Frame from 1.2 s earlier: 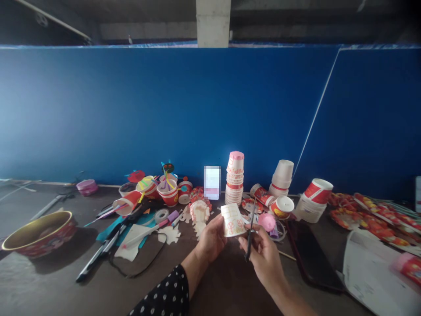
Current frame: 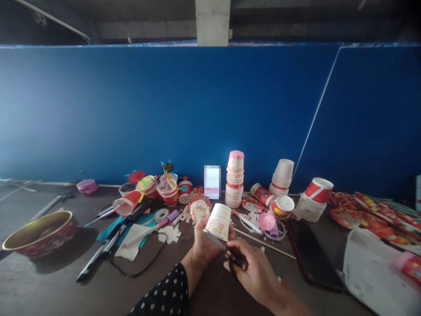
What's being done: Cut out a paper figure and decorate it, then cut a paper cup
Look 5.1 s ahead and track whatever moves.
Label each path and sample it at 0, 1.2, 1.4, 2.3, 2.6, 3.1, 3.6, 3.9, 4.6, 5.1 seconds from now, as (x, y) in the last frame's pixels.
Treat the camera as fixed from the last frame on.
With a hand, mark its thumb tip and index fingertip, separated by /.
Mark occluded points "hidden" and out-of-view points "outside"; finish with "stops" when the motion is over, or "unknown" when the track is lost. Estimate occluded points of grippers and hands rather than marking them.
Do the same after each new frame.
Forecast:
white paper cup with red print: (218, 222) (220, 226) (221, 224) (219, 216) (216, 213) (213, 212) (222, 216) stops
black-handled scissors: (225, 250) (221, 253) (223, 249) (231, 244) (231, 251) (232, 252) (232, 250) stops
left hand: (211, 217)/(230, 214) (211, 215)/(230, 210) (212, 214)/(230, 208) (210, 206)/(223, 206) (205, 204)/(218, 204) (203, 203)/(215, 202) (212, 207)/(222, 206) stops
right hand: (230, 262)/(226, 247) (236, 263)/(225, 250) (236, 260)/(227, 248) (231, 258)/(231, 246) (228, 261)/(231, 252) (227, 266)/(233, 260) (227, 262)/(231, 256) stops

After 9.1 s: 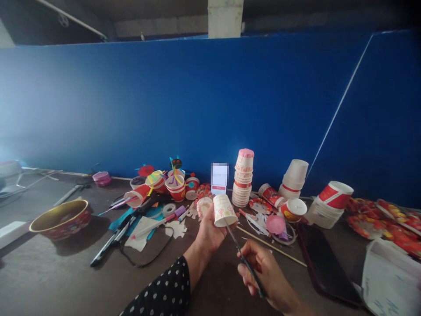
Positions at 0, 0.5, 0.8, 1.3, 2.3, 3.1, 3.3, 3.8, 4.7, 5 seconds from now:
black-handled scissors: (239, 251) (243, 247) (244, 246) stops
left hand: (215, 202)/(226, 202) (218, 204)/(227, 203) (222, 207)/(233, 206) stops
right hand: (233, 265)/(242, 259) (239, 253)/(243, 254) (241, 252)/(244, 252) (241, 250)/(244, 252) (240, 252)/(245, 250) (241, 251)/(245, 251) (241, 250)/(246, 249) (241, 250)/(245, 250) (240, 248)/(243, 255) (238, 249)/(243, 258)

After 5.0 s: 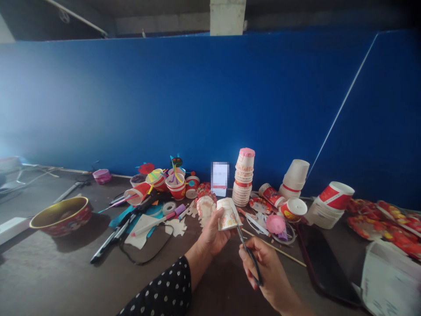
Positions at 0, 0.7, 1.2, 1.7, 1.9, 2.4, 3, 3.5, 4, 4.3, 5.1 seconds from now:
white paper cup with red print: (228, 214) (231, 215) (231, 215) (231, 216) (231, 216) (234, 219) (233, 219) (240, 219) (238, 220) (230, 212) (228, 205)
left hand: (225, 207)/(235, 206) (227, 209)/(238, 209) (227, 209)/(237, 209) (223, 207)/(230, 201) (225, 208)/(231, 203) (230, 211)/(234, 207) (228, 210)/(233, 204) (229, 210)/(234, 206) (227, 210)/(232, 206) (222, 204)/(224, 201) (219, 203)/(218, 202)
right hand: (238, 248)/(243, 256) (240, 245)/(244, 250) (240, 245)/(244, 254) (237, 246)/(243, 255) (237, 246)/(243, 254) (239, 246)/(244, 252) (240, 243)/(245, 254) (236, 258)/(240, 256) (236, 256)/(239, 255) (238, 256)/(240, 256) (242, 250)/(246, 248)

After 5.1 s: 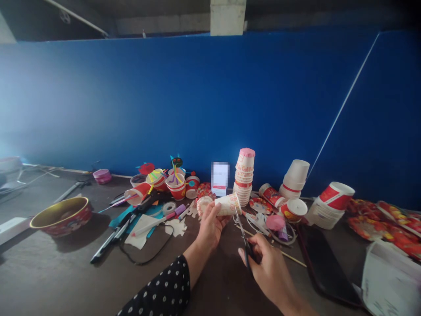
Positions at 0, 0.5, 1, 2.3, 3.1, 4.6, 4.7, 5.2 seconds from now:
white paper cup with red print: (228, 205) (228, 206) (232, 209) (232, 209) (230, 209) (235, 213) (236, 213) (238, 215)
black-handled scissors: (245, 239) (247, 237) (249, 236) (250, 235) (251, 240) (252, 236) stops
left hand: (219, 203)/(218, 202) (220, 203)/(220, 203) (225, 207)/(224, 206) (225, 206)/(224, 207) (223, 205)/(223, 208) (229, 208)/(228, 209) (230, 209)/(228, 209) (232, 211)/(232, 211)
right hand: (242, 250)/(246, 248) (243, 246)/(247, 247) (246, 244)/(249, 244) (246, 243)/(250, 242) (244, 243)/(249, 243) (249, 241)/(252, 240) stops

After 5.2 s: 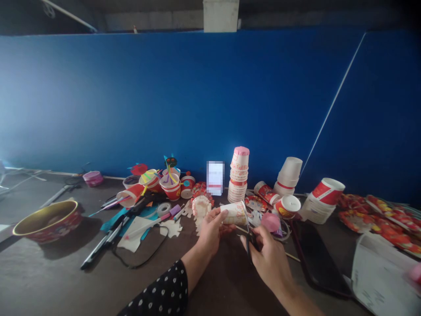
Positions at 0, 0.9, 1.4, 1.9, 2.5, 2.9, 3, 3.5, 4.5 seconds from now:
left hand: (228, 210)/(228, 209) (227, 210)/(226, 209) (227, 209)/(223, 206) (227, 209)/(221, 202) (224, 206)/(219, 198) (226, 208)/(222, 202) stops

